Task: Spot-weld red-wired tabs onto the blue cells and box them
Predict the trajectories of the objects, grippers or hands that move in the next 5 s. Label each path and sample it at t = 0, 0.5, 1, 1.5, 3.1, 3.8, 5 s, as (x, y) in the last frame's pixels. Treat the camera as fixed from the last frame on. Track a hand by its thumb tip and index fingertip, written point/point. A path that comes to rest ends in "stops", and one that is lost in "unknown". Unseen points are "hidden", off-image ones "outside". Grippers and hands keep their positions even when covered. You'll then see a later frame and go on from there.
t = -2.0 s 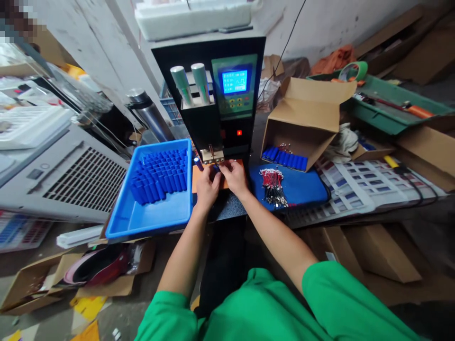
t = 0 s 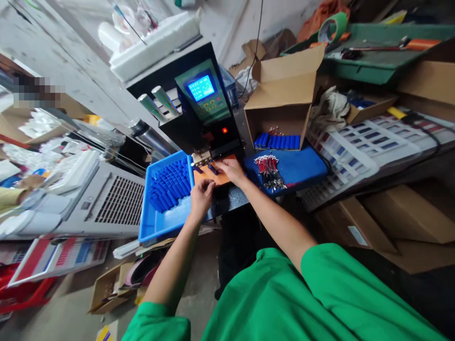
blue cylindrical cell: (213, 170) (212, 169) (211, 168) (208, 176) (211, 171) (212, 170) (270, 135)
left hand: (214, 181)/(214, 183) (216, 181)/(216, 182) (219, 180)/(220, 169) (216, 174)/(216, 172) (214, 171)/(214, 165) (215, 170)/(215, 167) (220, 170)/(219, 166)
right hand: (214, 161)/(218, 170) (214, 179)/(217, 179) (218, 167)/(221, 170) (218, 163)/(222, 167) (210, 162)/(213, 166) unknown

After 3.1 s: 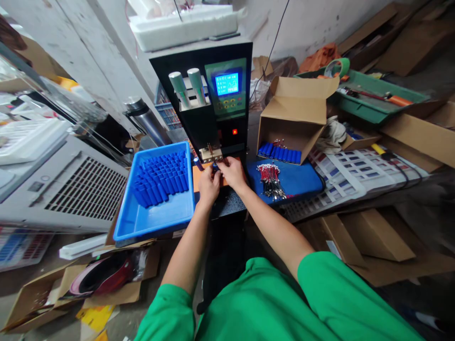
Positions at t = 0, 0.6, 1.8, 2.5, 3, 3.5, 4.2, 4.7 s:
blue cylindrical cell: (215, 170) (216, 169) (275, 146) (274, 145) (274, 143) hidden hidden hidden
red-wired metal tab: hidden hidden hidden hidden hidden hidden (265, 162) (228, 183)
left hand: (218, 171)/(218, 165) (219, 170)/(219, 167) (225, 171)/(223, 167) (226, 171)/(224, 167) (226, 171)/(224, 167) (225, 172)/(224, 167) (232, 176)/(230, 170) (228, 184)/(229, 185)

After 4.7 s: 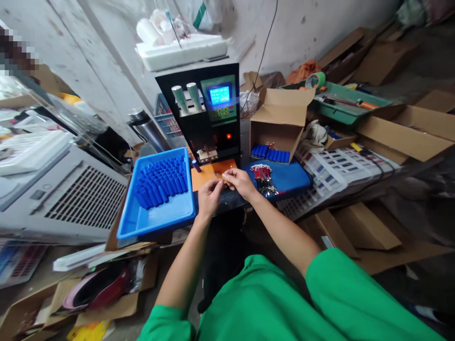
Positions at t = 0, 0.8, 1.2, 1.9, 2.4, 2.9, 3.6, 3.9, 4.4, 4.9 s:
blue cylindrical cell: (197, 167) (209, 171) (212, 170) (211, 170) (211, 171) (211, 169) (214, 169) (214, 169) (214, 168) (216, 174)
red-wired metal tab: (223, 180) (231, 174) (221, 164) (214, 164) (214, 164) (214, 164) (220, 167) (220, 167) (216, 175) (224, 168)
left hand: (223, 181)/(224, 183) (214, 169)/(214, 169) (217, 171)/(216, 167) (215, 170)/(214, 165) (215, 170)/(214, 165) (215, 169)/(214, 164) (210, 175)/(211, 174) (215, 181)/(216, 182) (213, 178)/(214, 177) (221, 179)/(217, 167)
right hand: (221, 173)/(225, 177) (228, 171)/(231, 175) (219, 160)/(221, 165) (214, 161)/(214, 165) (213, 161)/(213, 164) (214, 164)/(216, 168) (216, 164)/(224, 171) (217, 165)/(224, 171) (217, 171)/(220, 173) (222, 162)/(227, 168)

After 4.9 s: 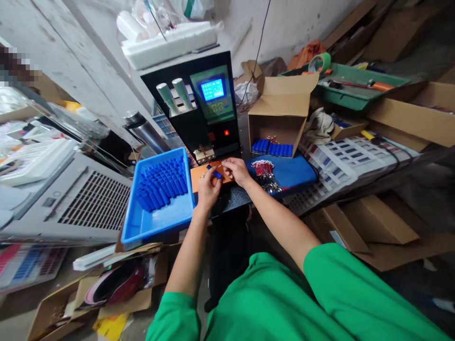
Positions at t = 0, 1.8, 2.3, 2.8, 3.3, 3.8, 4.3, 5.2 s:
blue cylindrical cell: (215, 173) (210, 169) (211, 169) (211, 169) (220, 170) (265, 136) (269, 141) hidden
red-wired metal tab: (223, 168) (212, 165) hidden hidden hidden hidden hidden hidden
left hand: (221, 178)/(216, 166) (214, 171)/(214, 167) (214, 171)/(215, 167) (215, 170)/(216, 167) (219, 174)/(221, 167) (226, 165)/(227, 163) stops
right hand: (220, 161)/(225, 167) (211, 162)/(213, 166) unknown

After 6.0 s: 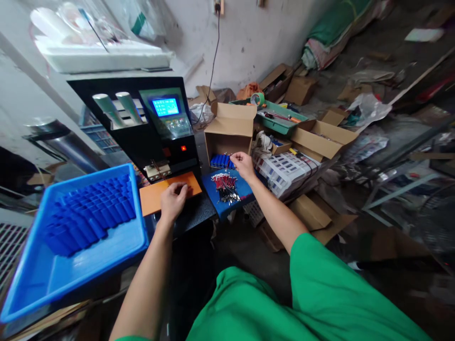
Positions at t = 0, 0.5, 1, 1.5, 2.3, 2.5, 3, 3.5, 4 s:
red-wired metal tab: (230, 162) (197, 180) (177, 203) (189, 207) (188, 212) (191, 211) stops
handful of blue cells: hidden hidden hidden hidden (106, 259) (90, 261) (134, 193) (145, 186) (146, 185)
left hand: (187, 185)/(187, 186) (196, 190)/(194, 187) (178, 203)/(181, 206) (105, 241)/(51, 252) (101, 247)/(42, 252) (88, 247)/(48, 251) (151, 185)/(143, 188) (154, 184)/(146, 183) (158, 182)/(149, 179)
right hand: (229, 155)/(232, 158) (198, 168)/(203, 172) (173, 202)/(178, 202) (186, 205)/(191, 207) (186, 209)/(191, 211) (189, 208)/(193, 211) (190, 208)/(194, 211) (190, 211)/(193, 214) (189, 213)/(193, 216)

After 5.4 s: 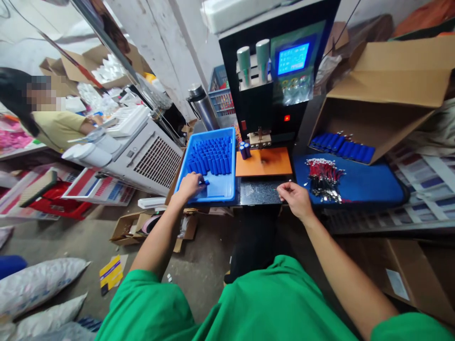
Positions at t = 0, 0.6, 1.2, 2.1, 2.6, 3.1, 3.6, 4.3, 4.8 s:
handful of blue cells: (203, 182) (215, 190) (224, 180) (213, 180) (211, 181) (212, 173) (225, 146) (235, 146) (235, 145)
left hand: (206, 187)/(205, 184) (216, 198)/(215, 192) (220, 183)/(223, 185) (219, 182)/(217, 178) (214, 169)/(211, 172) (208, 159)/(213, 169) (230, 140)/(225, 148) (239, 136)/(235, 142) (234, 133)/(232, 139)

